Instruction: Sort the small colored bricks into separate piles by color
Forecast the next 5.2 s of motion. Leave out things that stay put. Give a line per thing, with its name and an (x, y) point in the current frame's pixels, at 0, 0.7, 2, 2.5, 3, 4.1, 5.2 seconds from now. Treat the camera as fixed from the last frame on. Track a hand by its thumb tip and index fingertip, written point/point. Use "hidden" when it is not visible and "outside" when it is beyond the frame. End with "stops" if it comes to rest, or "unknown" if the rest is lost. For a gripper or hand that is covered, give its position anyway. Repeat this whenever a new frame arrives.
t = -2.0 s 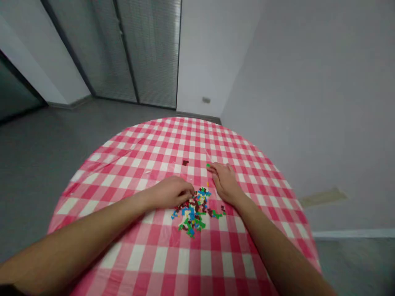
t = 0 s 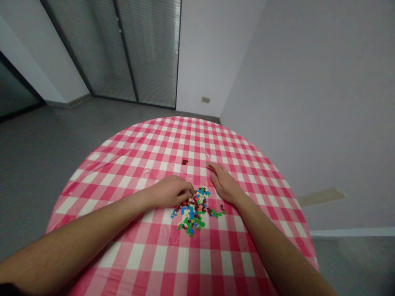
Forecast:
right hand: (210, 173)/(205, 163) (215, 174)/(209, 165) (213, 173)/(212, 176) (213, 175)/(209, 172) (213, 173)/(208, 168) (210, 173)/(205, 165) (213, 176)/(208, 174)

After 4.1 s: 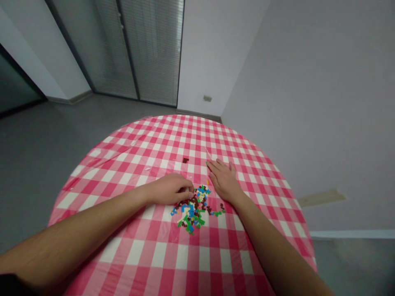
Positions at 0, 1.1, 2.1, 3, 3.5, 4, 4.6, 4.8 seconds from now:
small green brick: (217, 214) (217, 214) hidden (210, 168) stops
left hand: (194, 195)/(191, 198) (192, 189)/(199, 193) (192, 194)/(200, 193) (192, 195)/(199, 194) (193, 194)/(199, 194) (194, 193)/(198, 197) stops
right hand: (211, 172)/(206, 163) (214, 175)/(209, 172) (213, 183)/(213, 185) (211, 176)/(207, 169) (211, 175)/(208, 168) (216, 172)/(214, 178) (231, 213)/(221, 213) (229, 212)/(221, 213)

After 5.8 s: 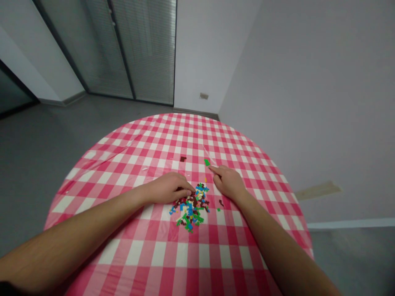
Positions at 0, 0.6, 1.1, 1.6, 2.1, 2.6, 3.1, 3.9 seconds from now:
small green brick: (218, 210) (218, 210) (215, 201) (214, 170) (209, 167) (209, 166) (209, 166) hidden
small dark red brick: (220, 201) (220, 201) (220, 201) (220, 201) (220, 201) (220, 201) (218, 198) (213, 197)
right hand: (216, 174)/(208, 166) (221, 202)/(217, 203) (221, 201)/(217, 204) (215, 172)/(213, 173) (213, 172)/(209, 168) (218, 189)/(215, 191) (224, 199)/(219, 201) (215, 202)/(212, 198)

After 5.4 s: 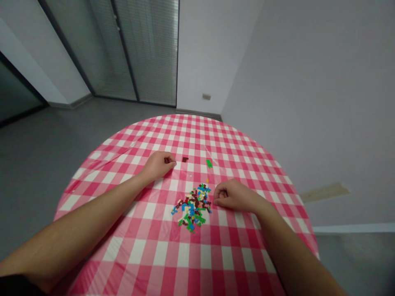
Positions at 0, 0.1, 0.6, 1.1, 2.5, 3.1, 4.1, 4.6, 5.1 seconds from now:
small dark red brick: (175, 162) (175, 162) (176, 164) (179, 163) (183, 158) stops
left hand: (175, 163)/(175, 165) (175, 163)/(175, 165) (171, 164)/(175, 166) (176, 165)/(180, 165) (176, 164)/(181, 155) stops
right hand: (219, 202)/(217, 204) (216, 198)/(216, 201) (214, 192)/(217, 194) (213, 191)/(217, 192) (218, 193)/(215, 195) (218, 193)/(215, 194) (217, 193)/(215, 194) (218, 193)/(214, 194) (217, 180)/(214, 179)

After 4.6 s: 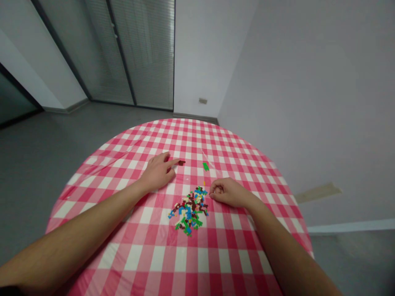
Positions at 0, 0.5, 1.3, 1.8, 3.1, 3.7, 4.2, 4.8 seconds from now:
small dark red brick: hidden (210, 184) (193, 189) (178, 164) (178, 164) (179, 164) (179, 163) hidden
left hand: (174, 169)/(181, 160) (173, 169)/(179, 159) (191, 189)/(193, 189) (177, 165)/(178, 166) (173, 170)/(178, 165) (172, 170)/(178, 167) (172, 169)/(176, 167) (171, 170)/(173, 171)
right hand: (214, 196)/(211, 197) (214, 183)/(210, 182) (195, 189)/(193, 191) (209, 176)/(206, 172) (214, 172)/(211, 171) (214, 173)/(210, 171) (206, 183)/(202, 184) (205, 192)/(202, 196)

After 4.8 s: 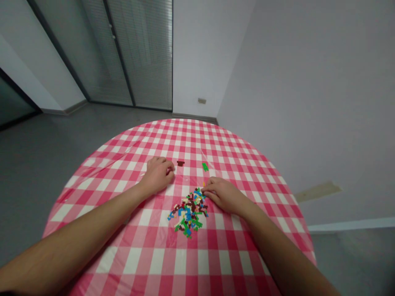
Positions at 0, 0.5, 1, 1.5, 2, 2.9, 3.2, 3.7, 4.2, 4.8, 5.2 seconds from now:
small dark red brick: hidden (204, 195) (206, 193) (200, 189) (195, 191) (173, 167) (173, 168) (175, 166) (177, 164) stops
left hand: (170, 171)/(173, 172) (171, 172)/(173, 172) (176, 177)/(179, 176) (189, 192)/(195, 193) (194, 192)/(194, 191) (172, 167)/(174, 169) (168, 169)/(172, 171) (168, 171)/(178, 170) (170, 169)/(178, 167) (171, 168)/(178, 165) (175, 170)/(180, 168)
right hand: (205, 192)/(202, 197) (207, 198)/(202, 198) (207, 194)/(205, 195) (201, 189)/(209, 187) (195, 191)/(202, 190) (204, 185)/(199, 183) (198, 189)/(193, 188) (200, 190)/(197, 191) (202, 186)/(196, 186) (202, 191)/(200, 192) (203, 183)/(202, 183)

